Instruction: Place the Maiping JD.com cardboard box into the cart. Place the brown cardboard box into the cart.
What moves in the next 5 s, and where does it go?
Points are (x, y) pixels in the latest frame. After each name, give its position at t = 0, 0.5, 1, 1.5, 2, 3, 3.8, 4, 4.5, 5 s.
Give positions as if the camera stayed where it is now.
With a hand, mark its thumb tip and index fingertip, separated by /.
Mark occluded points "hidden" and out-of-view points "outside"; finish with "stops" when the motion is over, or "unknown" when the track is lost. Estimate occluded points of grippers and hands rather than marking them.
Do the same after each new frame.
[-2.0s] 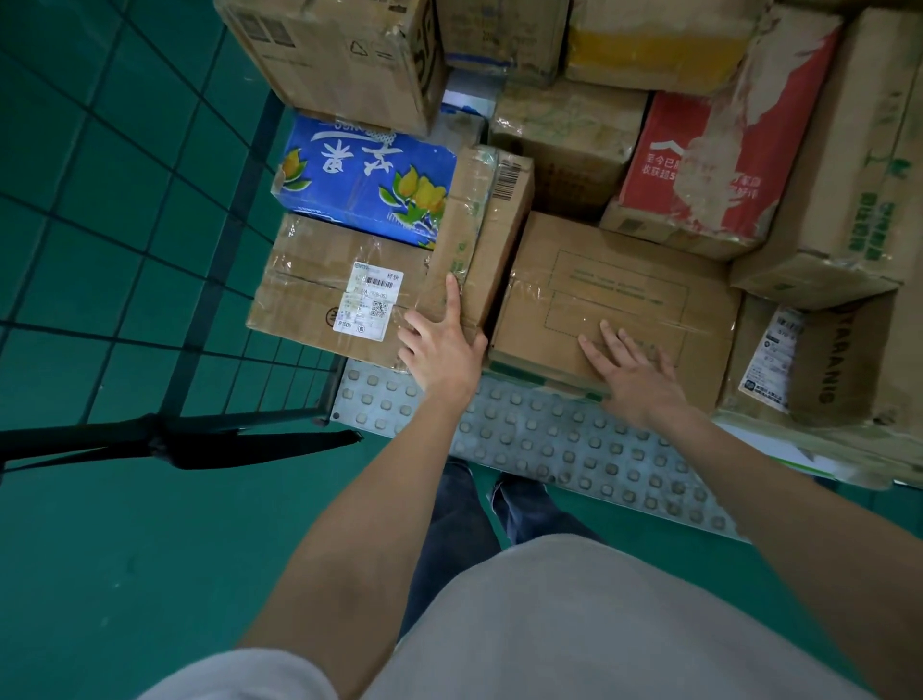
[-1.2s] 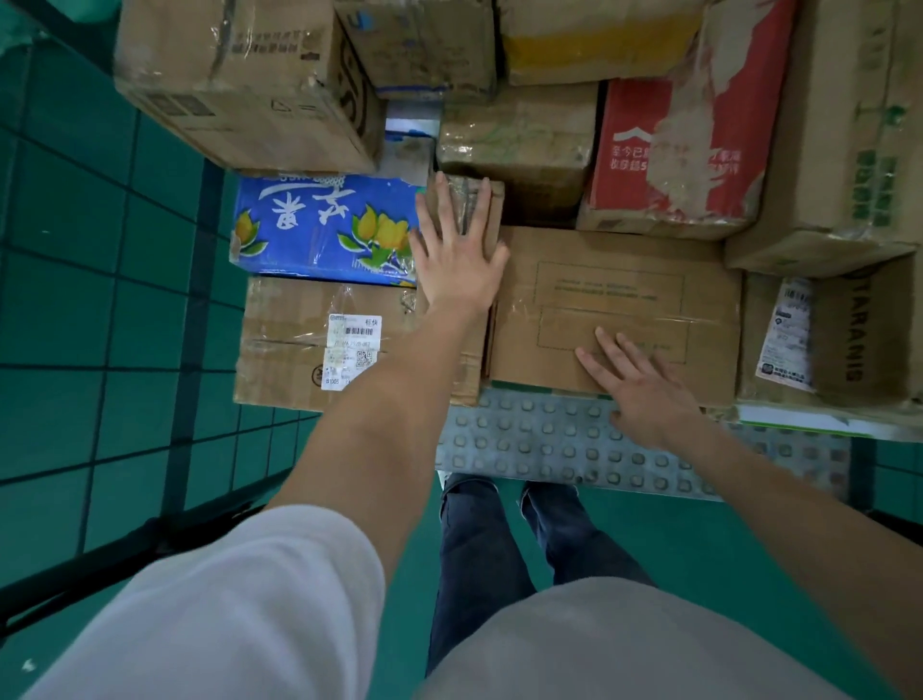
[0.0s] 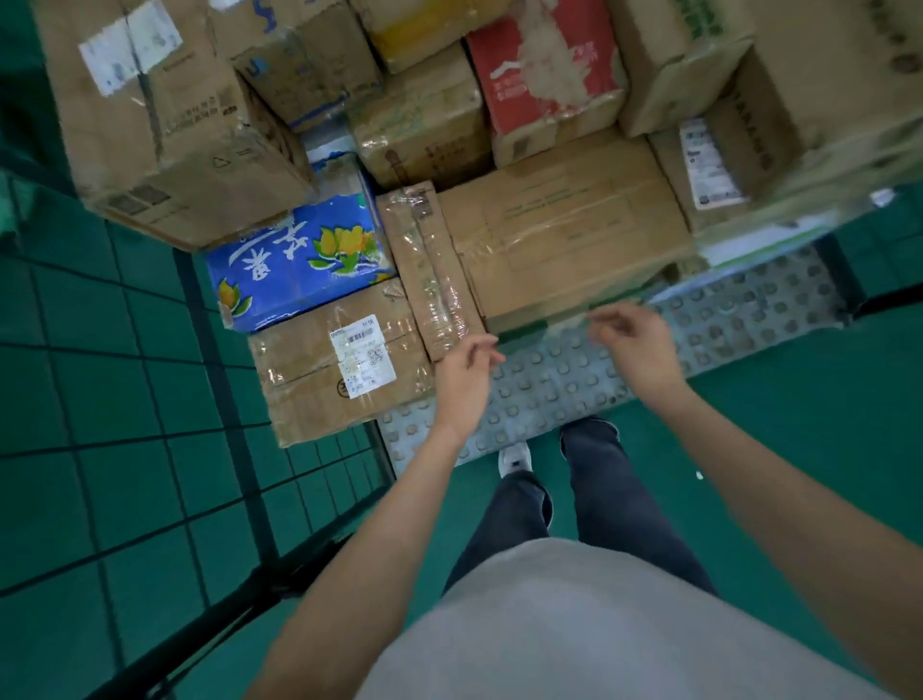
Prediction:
left hand: (477, 352)/(495, 343) (722, 461)/(747, 482) outside outside outside outside outside outside outside outside
right hand: (599, 327)/(590, 320) (841, 540)/(844, 533) outside outside outside outside outside outside outside outside

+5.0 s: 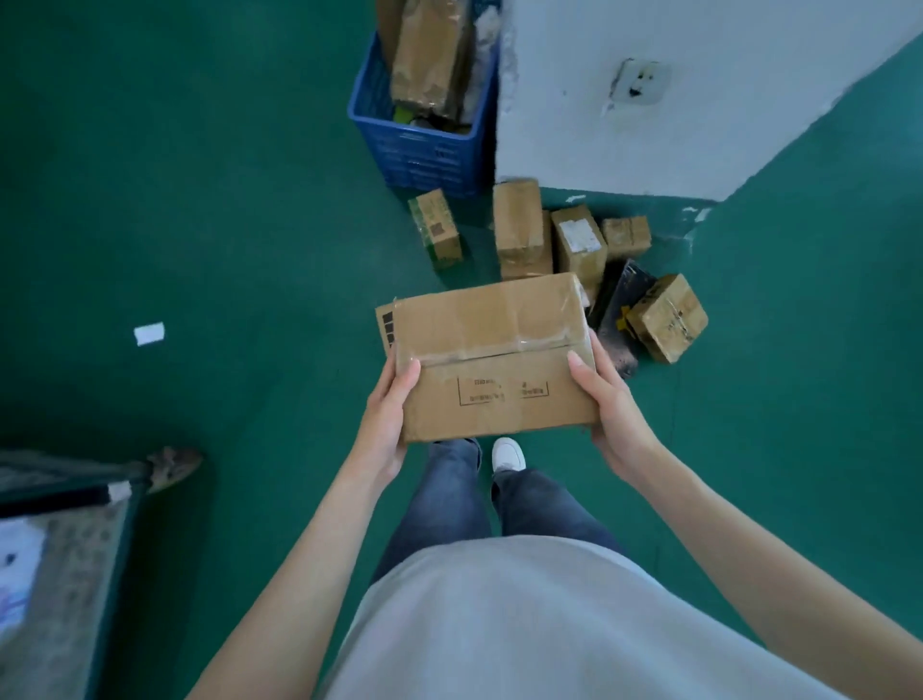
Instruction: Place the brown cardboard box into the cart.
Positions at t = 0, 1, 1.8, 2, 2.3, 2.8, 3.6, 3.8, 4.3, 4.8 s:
brown cardboard box with small black stamp: (495, 357) outside outside outside outside outside outside outside stops
left hand: (416, 358)/(415, 339) outside outside outside outside outside outside outside outside outside
right hand: (562, 358)/(567, 320) outside outside outside outside outside outside outside outside outside

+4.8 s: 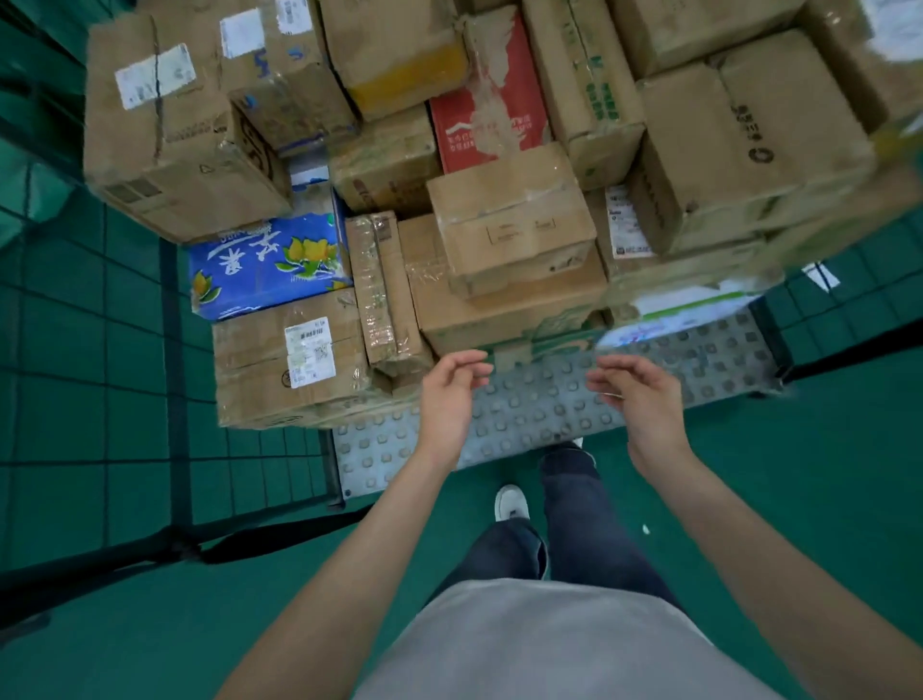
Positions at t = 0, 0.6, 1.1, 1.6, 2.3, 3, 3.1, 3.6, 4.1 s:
left hand: (463, 371)/(483, 362) (661, 498)/(692, 509) outside outside outside outside outside outside outside
right hand: (608, 373)/(599, 367) (805, 610)/(805, 599) outside outside outside outside outside outside outside

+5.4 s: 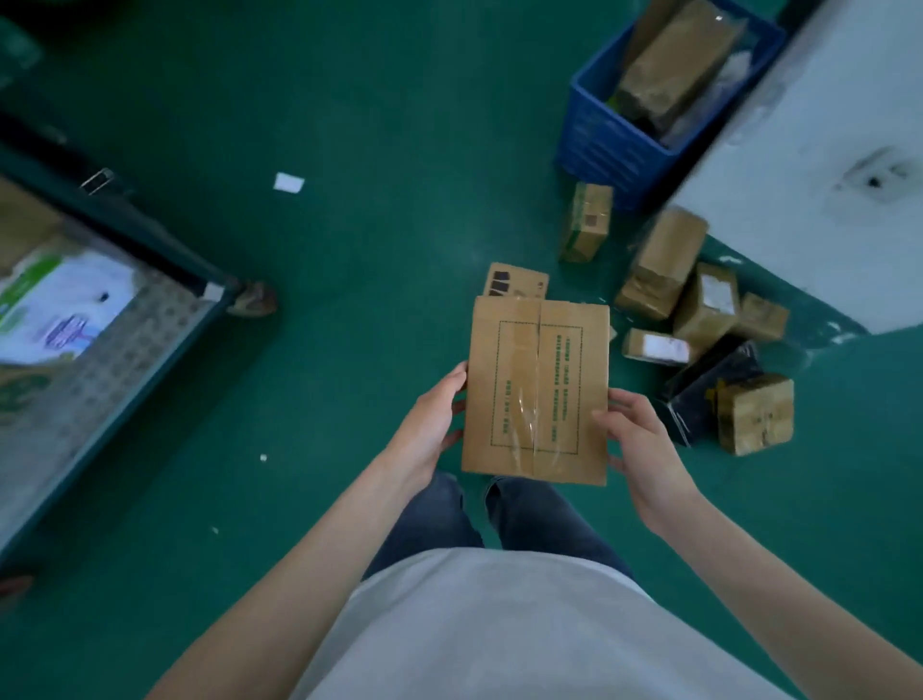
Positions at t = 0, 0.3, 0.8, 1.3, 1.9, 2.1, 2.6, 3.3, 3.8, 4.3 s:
brown cardboard box with green framed text: (537, 390) (359, 442) (48, 548) outside outside outside outside outside outside outside
left hand: (466, 367)/(485, 362) (278, 454)/(302, 433) outside outside outside outside outside outside outside outside
right hand: (600, 413)/(595, 396) (425, 444)/(418, 427) (116, 513)/(103, 499) outside outside outside outside outside outside outside

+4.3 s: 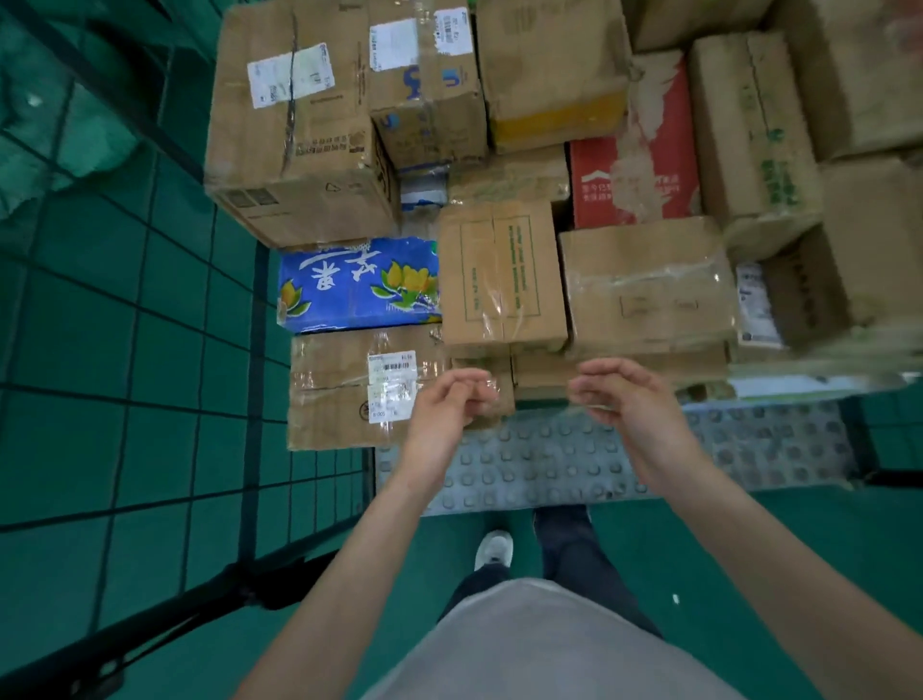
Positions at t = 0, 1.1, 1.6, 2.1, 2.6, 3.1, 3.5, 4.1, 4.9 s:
left hand: (463, 386)/(490, 377) outside outside outside outside outside outside outside outside
right hand: (591, 378)/(580, 371) outside outside outside outside outside outside outside outside

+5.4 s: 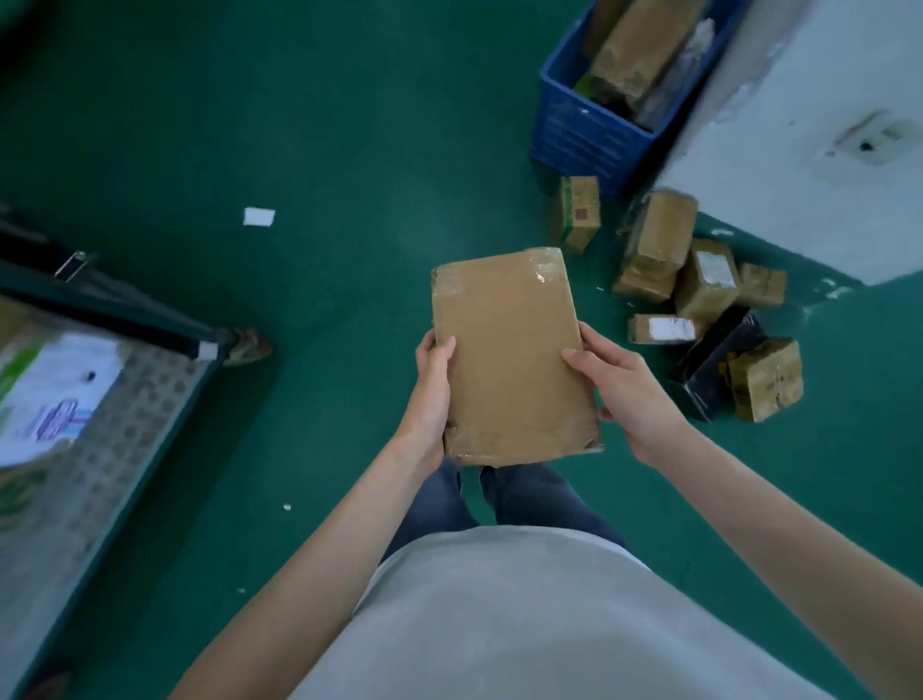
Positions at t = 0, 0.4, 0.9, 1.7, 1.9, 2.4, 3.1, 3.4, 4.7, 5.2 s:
plain brown cardboard box: (513, 358) (269, 468) outside outside outside outside outside outside outside outside
left hand: (448, 337)/(446, 330) (185, 487)/(198, 466) outside outside outside outside outside outside outside outside
right hand: (568, 347)/(570, 315) (302, 442)/(298, 403) outside outside outside outside outside outside outside outside

